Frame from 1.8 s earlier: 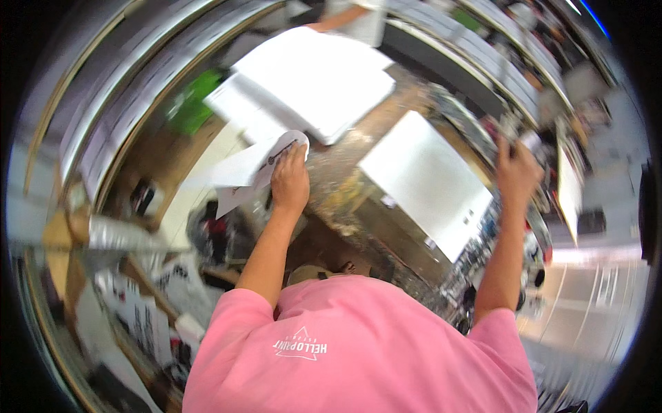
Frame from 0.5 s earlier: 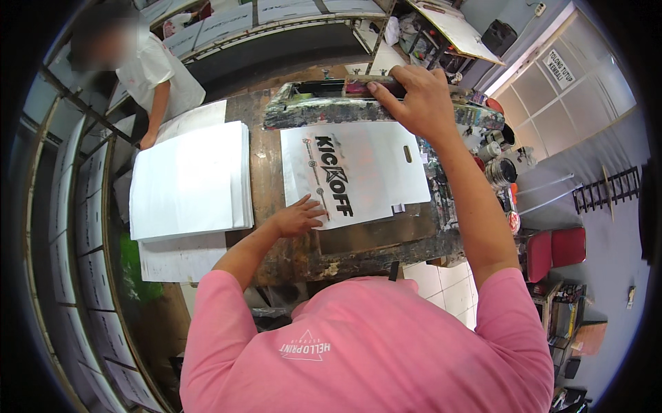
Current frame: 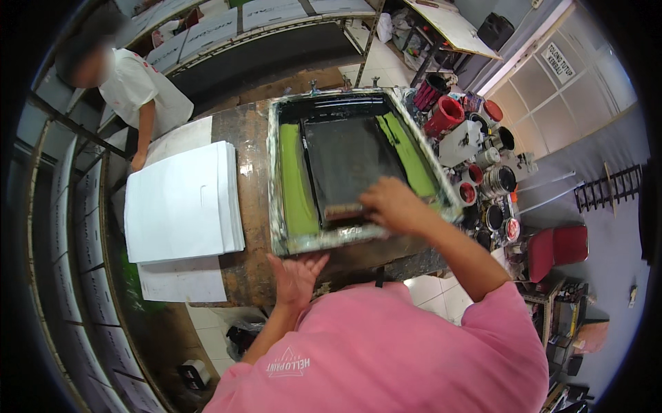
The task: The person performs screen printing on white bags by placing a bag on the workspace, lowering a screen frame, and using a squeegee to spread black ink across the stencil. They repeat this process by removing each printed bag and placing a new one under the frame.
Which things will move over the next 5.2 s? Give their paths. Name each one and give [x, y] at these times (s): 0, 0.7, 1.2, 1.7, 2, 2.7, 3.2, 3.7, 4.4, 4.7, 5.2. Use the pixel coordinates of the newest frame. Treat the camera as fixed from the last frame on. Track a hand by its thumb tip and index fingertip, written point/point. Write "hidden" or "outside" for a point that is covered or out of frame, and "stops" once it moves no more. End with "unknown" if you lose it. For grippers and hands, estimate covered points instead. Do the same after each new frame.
screen printing frame: [352, 165] [349, 173] [349, 173] [349, 173] [349, 173] [355, 174] [361, 145] [366, 141] [337, 109] [326, 111] [339, 118]
wooden squeegee: [367, 209] [347, 148] [364, 229] [352, 195] [340, 137] [376, 227] [370, 138] [366, 123] [349, 93] [352, 95] [364, 109]
white sheet with overlapping KICKOFF prints: hidden hidden hidden hidden hidden hidden [352, 195] [345, 190] [256, 374] outside outside
left hand: [265, 255]/[301, 235] [286, 265]/[307, 262] [287, 256]/[311, 256] [288, 257]/[313, 261] [287, 263]/[312, 265] [285, 257]/[309, 250] [307, 237]/[283, 238] [308, 237]/[298, 238] outside outside outside
right hand: [371, 217]/[361, 198] [333, 157]/[336, 147] [352, 243]/[352, 227] [343, 208]/[338, 190] [328, 147]/[327, 134] [360, 237]/[364, 219] [353, 141]/[374, 128] [342, 132]/[360, 115] [356, 103]/[369, 69] [358, 106]/[372, 73] [363, 114]/[377, 87]

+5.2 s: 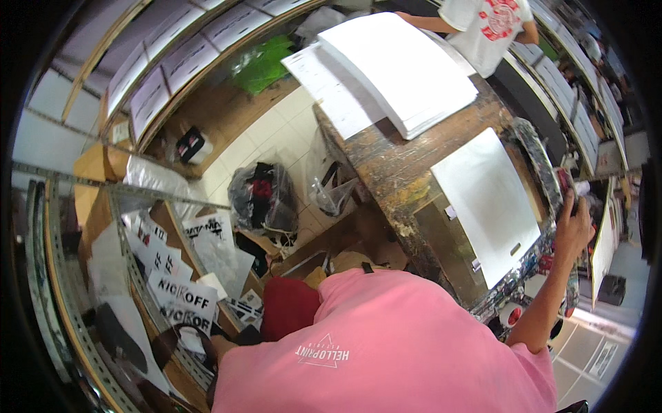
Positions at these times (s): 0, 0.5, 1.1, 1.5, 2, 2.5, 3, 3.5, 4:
screen printing frame: [545, 181] [545, 176] [517, 211] [495, 209] [495, 209] [495, 209] [505, 212] [533, 199] [537, 196]
wooden squeegee: [569, 194] [565, 192] [492, 244] [520, 189] [505, 196] [457, 245] [481, 246] [558, 208] [572, 195]
white sheet with overlapping KICKOFF prints: [184, 308] [180, 285] hidden hidden hidden hidden hidden hidden hidden
left hand: [209, 320]/[207, 326] [232, 254]/[222, 255] [443, 161]/[438, 184] [414, 172]/[403, 200] [413, 175]/[403, 200] [415, 174]/[406, 198] [432, 162]/[433, 193] [448, 213]/[453, 178] [460, 211]/[462, 183]
right hand: [570, 194]/[581, 197] [564, 194]/[572, 204] [482, 241]/[492, 227] [514, 185]/[518, 175] [494, 190]/[504, 184] [442, 240]/[456, 233] [466, 238]/[480, 236] [553, 196]/[559, 208] [570, 184]/[574, 199]

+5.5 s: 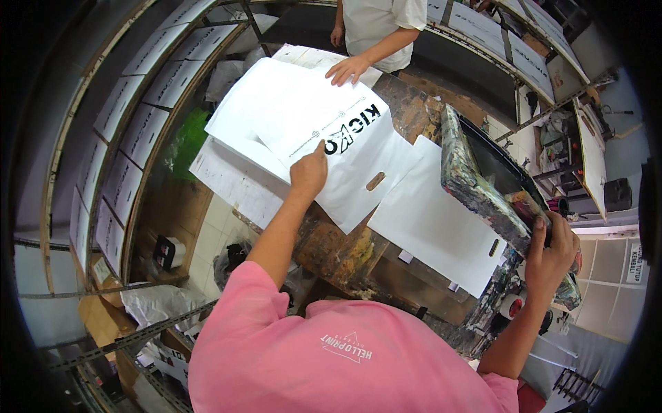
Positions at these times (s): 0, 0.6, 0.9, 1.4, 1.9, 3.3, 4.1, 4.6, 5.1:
screen printing frame: [499, 194] [499, 190] [500, 192] [503, 193] [497, 233] [461, 217] [511, 219] [530, 203] [526, 194]
wooden squeegee: [534, 215] [534, 212] [534, 213] [537, 219] [494, 261] [455, 234] [525, 232] [547, 207] [551, 202]
white plastic bag: [336, 145] [337, 135] [336, 132] [301, 22] stops
white plastic bag: [437, 219] [437, 219] [437, 219] [437, 219] [437, 219] [437, 219] [437, 219] [451, 235] [419, 206]
left hand: [323, 157]/[321, 143] [313, 144]/[305, 129] [302, 162]/[291, 147] [357, 197]/[346, 193] [378, 208]/[413, 225] [352, 244]/[371, 260] [400, 251]/[387, 216] [431, 222]/[425, 199] [348, 188]/[341, 163]
right hand: [542, 219]/[548, 214] [543, 219]/[547, 213] [543, 218]/[548, 213] [540, 221]/[549, 219] [476, 256]/[497, 236] [444, 230]/[452, 227] [521, 233]/[533, 234] [546, 207]/[557, 214] [555, 201]/[563, 207]

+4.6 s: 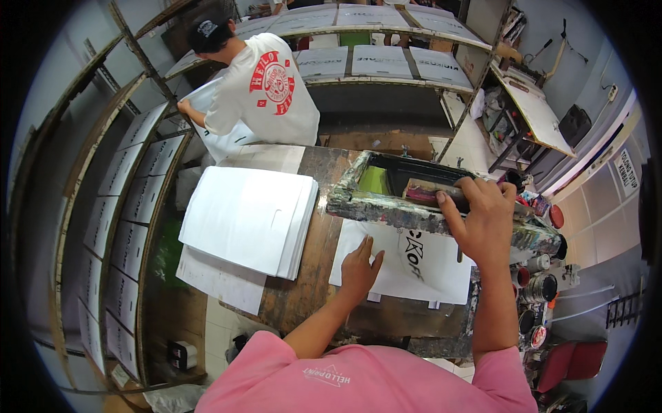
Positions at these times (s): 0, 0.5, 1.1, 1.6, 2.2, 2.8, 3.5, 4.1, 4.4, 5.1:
screen printing frame: [434, 203] [429, 197] [419, 210] [420, 238] [410, 246] [410, 246] [422, 246] [430, 232] [429, 224] [435, 202]
wooden squeegee: [447, 197] [450, 191] [444, 214] [424, 283] [414, 199] [404, 295] [427, 288] [440, 231] [442, 209] [440, 196]
white plastic bag: [403, 262] [362, 250] [249, 228] [261, 224] stops
white plastic bag: hidden [396, 268] [396, 268] [396, 268] [396, 268] [396, 268] [396, 268] [396, 268] [405, 271] [296, 230]
left hand: [380, 258]/[368, 242] [296, 257]/[284, 239] [182, 214]/[169, 200] [300, 280]/[340, 276] [311, 301]/[322, 317] [313, 297]/[328, 308] [308, 287]/[338, 285] [369, 303]/[348, 274] [374, 277]/[364, 257] [223, 231]/[215, 211]
right hand: [443, 199]/[463, 196] [451, 188]/[469, 187] [443, 212]/[459, 202] [419, 285]/[422, 269] [399, 203]/[403, 193] [389, 303]/[394, 285] [405, 290]/[419, 277] [425, 229]/[446, 226] [431, 204]/[456, 207] [439, 199]/[459, 190]

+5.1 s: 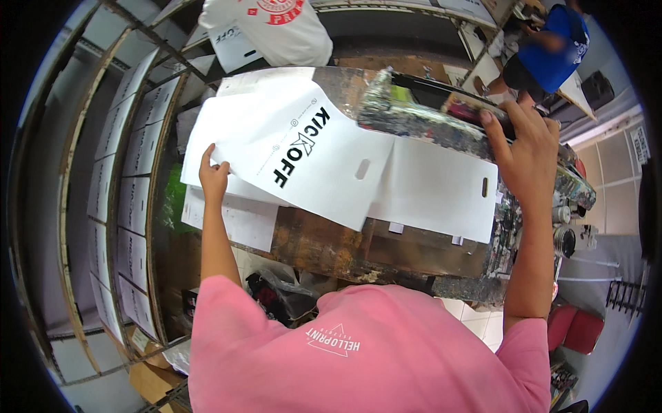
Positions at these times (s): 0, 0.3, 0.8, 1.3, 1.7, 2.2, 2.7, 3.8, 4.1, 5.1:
screen printing frame: [465, 124] [459, 113] [433, 170] [433, 170] [433, 170] [455, 174] [482, 150] [481, 120] [475, 123] [433, 171]
wooden squeegee: [484, 114] [478, 114] [428, 240] [430, 179] [437, 130] [447, 232] [493, 137] [491, 108] [489, 115] [435, 114]
white plastic bag: [305, 155] [266, 160] [277, 150] [277, 150] [277, 150] [277, 150] [277, 150] [277, 150] hidden hidden
white plastic bag: [437, 188] [437, 188] [437, 188] [437, 188] [437, 188] [437, 188] [437, 188] [300, 159] [269, 153] [265, 155]
left hand: [223, 166]/[213, 146] [229, 145]/[209, 130] [329, 224]/[357, 231] [328, 230]/[342, 244] [327, 231]/[346, 239] [318, 224]/[354, 223] [387, 230]/[366, 198] [222, 175]/[209, 155] [222, 161]/[204, 149] [338, 235]/[359, 246]
right hand: [485, 115]/[504, 110] [484, 122]/[503, 105] [418, 249]/[421, 232] [416, 187]/[418, 170] [420, 135]/[426, 129] [429, 234]/[440, 222] [475, 132]/[496, 131] [485, 104]/[504, 97] [481, 118]/[502, 103] [425, 116]/[422, 107]

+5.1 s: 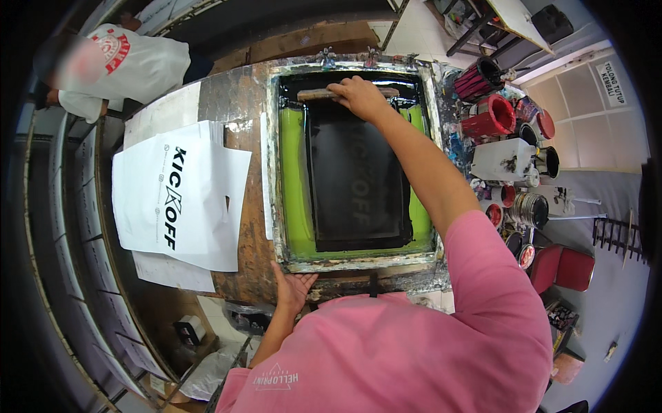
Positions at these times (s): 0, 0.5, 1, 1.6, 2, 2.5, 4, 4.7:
screen printing frame: [357, 165] [357, 165] [357, 165] [375, 154] [372, 134] [357, 108] [364, 177] [352, 168]
wooden squeegee: [348, 94] [356, 197] [366, 239] [375, 208] [363, 135] [346, 89] [369, 246] [351, 151]
white plastic bag: [341, 222] [341, 222] [341, 222] [341, 222] [351, 205] [302, 209] [173, 198] [173, 198]
left hand: [271, 261]/[301, 258] [272, 261]/[299, 257] [273, 253]/[300, 246] [319, 241]/[295, 212] [329, 243]/[300, 216] [222, 233]/[203, 212] [252, 265]/[292, 252] [264, 261]/[294, 258]
right hand: [336, 100]/[331, 90] [342, 211]/[340, 190] [349, 249]/[357, 236] [350, 213]/[383, 191] [339, 141]/[392, 105] [349, 90]/[414, 80] [354, 260]/[357, 240] [339, 162]/[338, 145]

